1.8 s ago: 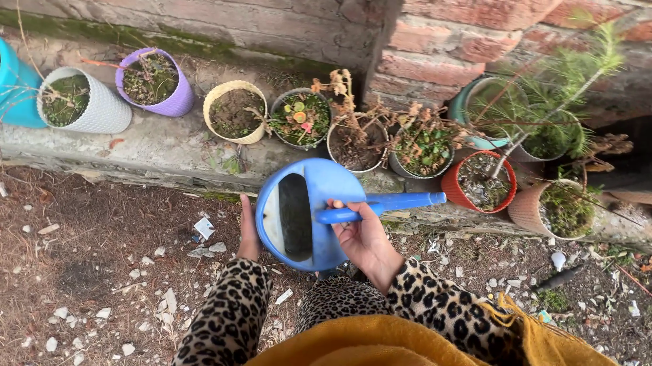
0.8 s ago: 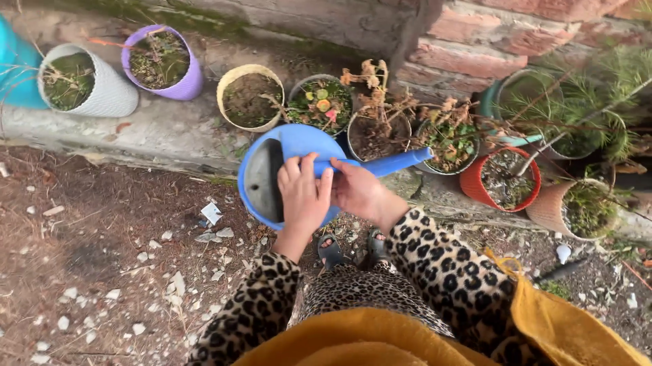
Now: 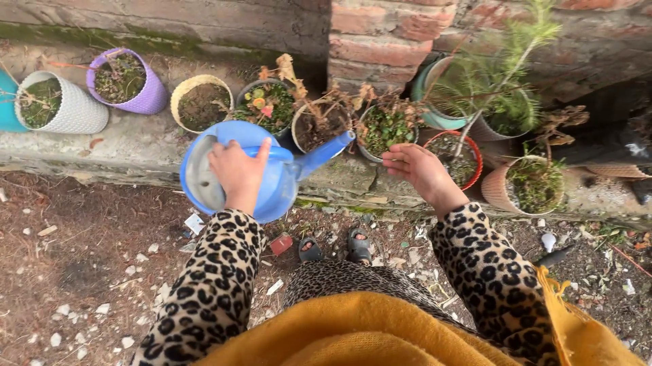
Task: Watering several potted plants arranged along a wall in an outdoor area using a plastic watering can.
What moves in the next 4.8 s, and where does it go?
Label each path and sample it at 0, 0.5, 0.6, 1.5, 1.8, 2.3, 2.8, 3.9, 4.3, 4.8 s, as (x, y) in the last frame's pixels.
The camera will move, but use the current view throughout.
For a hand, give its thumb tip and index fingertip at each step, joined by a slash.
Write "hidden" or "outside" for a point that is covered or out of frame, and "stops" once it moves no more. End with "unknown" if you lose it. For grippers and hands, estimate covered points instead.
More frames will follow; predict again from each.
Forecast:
blue plastic watering can: (242, 173) (246, 176) (245, 176) (246, 175) (247, 172) (247, 169) (247, 169) (229, 180) (212, 191) (224, 191)
left hand: (268, 144)/(236, 150) (242, 146)/(229, 146) (238, 142)/(226, 146) (275, 148)/(238, 138) (275, 148)/(238, 138) (272, 147)/(239, 139) (269, 147)/(243, 151) (259, 155)/(255, 145) (205, 176)/(221, 155) (149, 190)/(178, 186)
right hand: (403, 146)/(391, 149) (463, 173)/(464, 169) (460, 167)/(461, 165) (451, 153)/(458, 151) (454, 155)/(461, 153) (457, 155)/(462, 157) (457, 157)/(463, 154) (276, 188)/(271, 161) (246, 205)/(239, 174) (252, 202)/(249, 176)

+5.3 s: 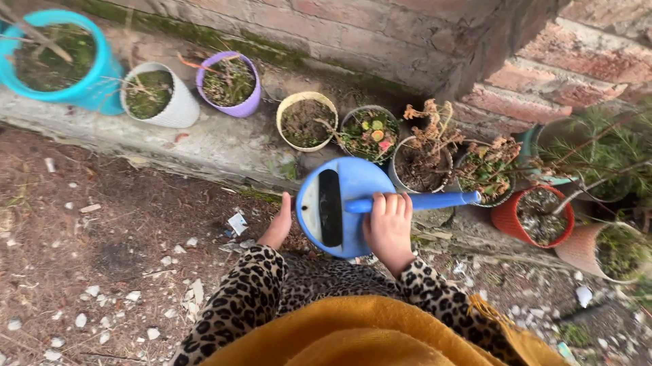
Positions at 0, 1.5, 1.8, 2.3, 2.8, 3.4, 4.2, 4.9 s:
blue plastic watering can: (346, 206) (347, 194) (352, 203) (361, 215) (381, 228) (395, 236) (398, 236) (400, 237)
left hand: (287, 191)/(296, 202) (307, 162)/(317, 179) (312, 177)/(314, 193) (309, 188)/(306, 199) (327, 202)/(324, 211) (338, 210)/(334, 218) (348, 209)/(342, 218) (351, 211)/(344, 220)
right hand: (368, 217)/(376, 197) (369, 197)/(377, 187) (380, 206)/(389, 194) (401, 218)/(412, 204) (438, 234)/(449, 224) (463, 234)/(466, 221) (465, 226)/(458, 209) (467, 228)/(465, 217)

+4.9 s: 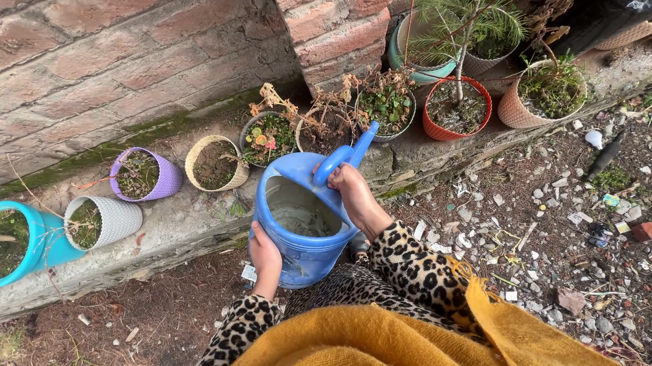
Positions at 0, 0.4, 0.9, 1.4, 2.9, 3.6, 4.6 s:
blue plastic watering can: (304, 217) (304, 216) (303, 217) (290, 226) (233, 257) (234, 254) (238, 247)
left hand: (255, 222)/(271, 230) (253, 221)/(273, 231) (253, 221)/(273, 230) (241, 236)/(262, 243) (180, 267)/(208, 270) (181, 262)/(207, 267) (188, 256)/(212, 263)
right hand: (330, 177)/(330, 168) (330, 176)/(332, 168) (328, 177)/(329, 169) (308, 192)/(300, 183) (252, 212)/(241, 207) (252, 209)/(241, 204) (256, 203)/(247, 200)

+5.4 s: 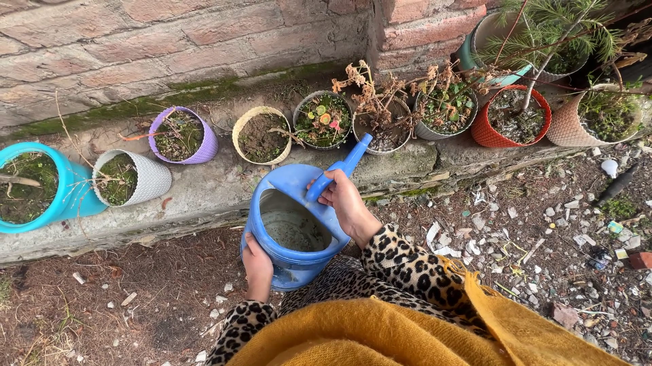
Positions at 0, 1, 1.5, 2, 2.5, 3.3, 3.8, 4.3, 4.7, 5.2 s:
blue plastic watering can: (298, 226) (298, 224) (298, 225) (279, 229) (231, 234) (203, 218) (189, 208) (186, 211) (186, 212) (188, 216)
left hand: (248, 229)/(261, 240) (246, 231)/(260, 241) (248, 234)/(260, 243) (235, 239)/(258, 250) (179, 233)/(208, 241) (139, 212)/(177, 218) (137, 198)/(167, 207) (117, 251)/(143, 239) (135, 267)/(140, 261) (125, 307)/(126, 298)
right hand: (325, 174)/(310, 183) (329, 168)/(313, 179) (330, 169)/(316, 180) (310, 187)/(310, 197) (268, 206)/(270, 207) (244, 219)/(240, 190) (203, 204)/(216, 196) (190, 208)/(206, 196) (183, 205)/(198, 194) (181, 207)/(192, 197)

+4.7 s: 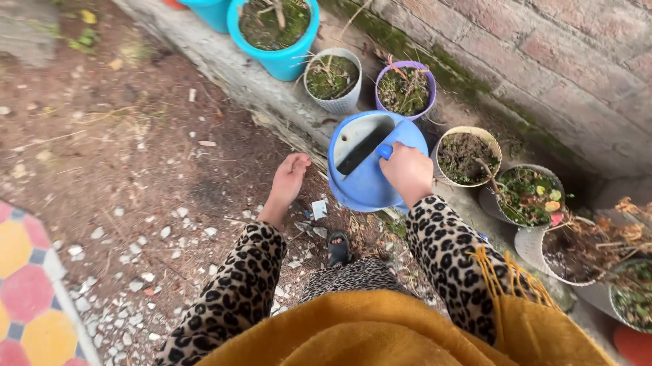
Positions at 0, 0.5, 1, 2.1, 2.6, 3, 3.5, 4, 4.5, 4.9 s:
blue plastic watering can: (375, 161) (375, 166) (360, 171) (365, 167) (366, 162) (360, 160) (352, 159) (334, 143) (339, 141) (363, 153)
left hand: (303, 162)/(307, 159) (293, 193)/(294, 184) (259, 152)/(265, 143) (301, 107)/(308, 103) (319, 112)/(328, 122) (320, 102)/(332, 121) (313, 95)/(327, 116) (309, 91)/(320, 119) (308, 99)/(309, 122) (327, 106)/(322, 135)
right hand: (383, 157)/(395, 157) (381, 157)/(391, 156) (384, 159)/(393, 165) (381, 168)/(388, 156) (379, 170)/(380, 159) (379, 177)/(387, 167) (372, 175)/(376, 168) (355, 133)/(359, 136) (381, 136)/(381, 132) (412, 150)/(413, 146)

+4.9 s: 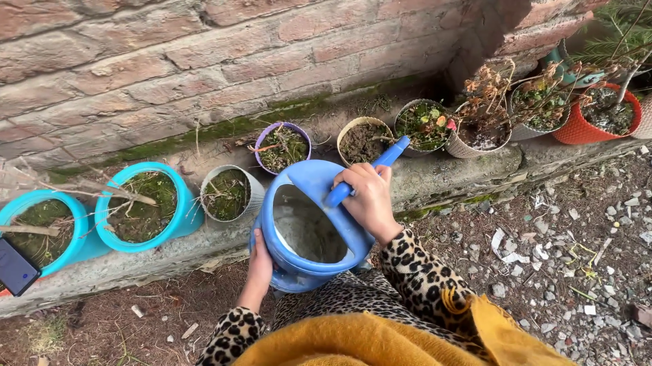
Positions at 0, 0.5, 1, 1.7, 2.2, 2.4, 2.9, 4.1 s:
blue plastic watering can: (314, 224) (328, 208) (337, 206) (341, 204) (343, 202) stops
left hand: (256, 222)/(273, 239) (270, 213)/(286, 233) (280, 207)/(297, 231) (284, 203)/(299, 226) (287, 199)/(300, 223) stops
right hand: (340, 189)/(338, 189) (357, 173)/(357, 172) (364, 170)/(365, 170) (369, 168)/(371, 166) (372, 166)/(374, 164) (371, 166)/(373, 164) (373, 166)/(372, 163) (377, 164)/(375, 160)

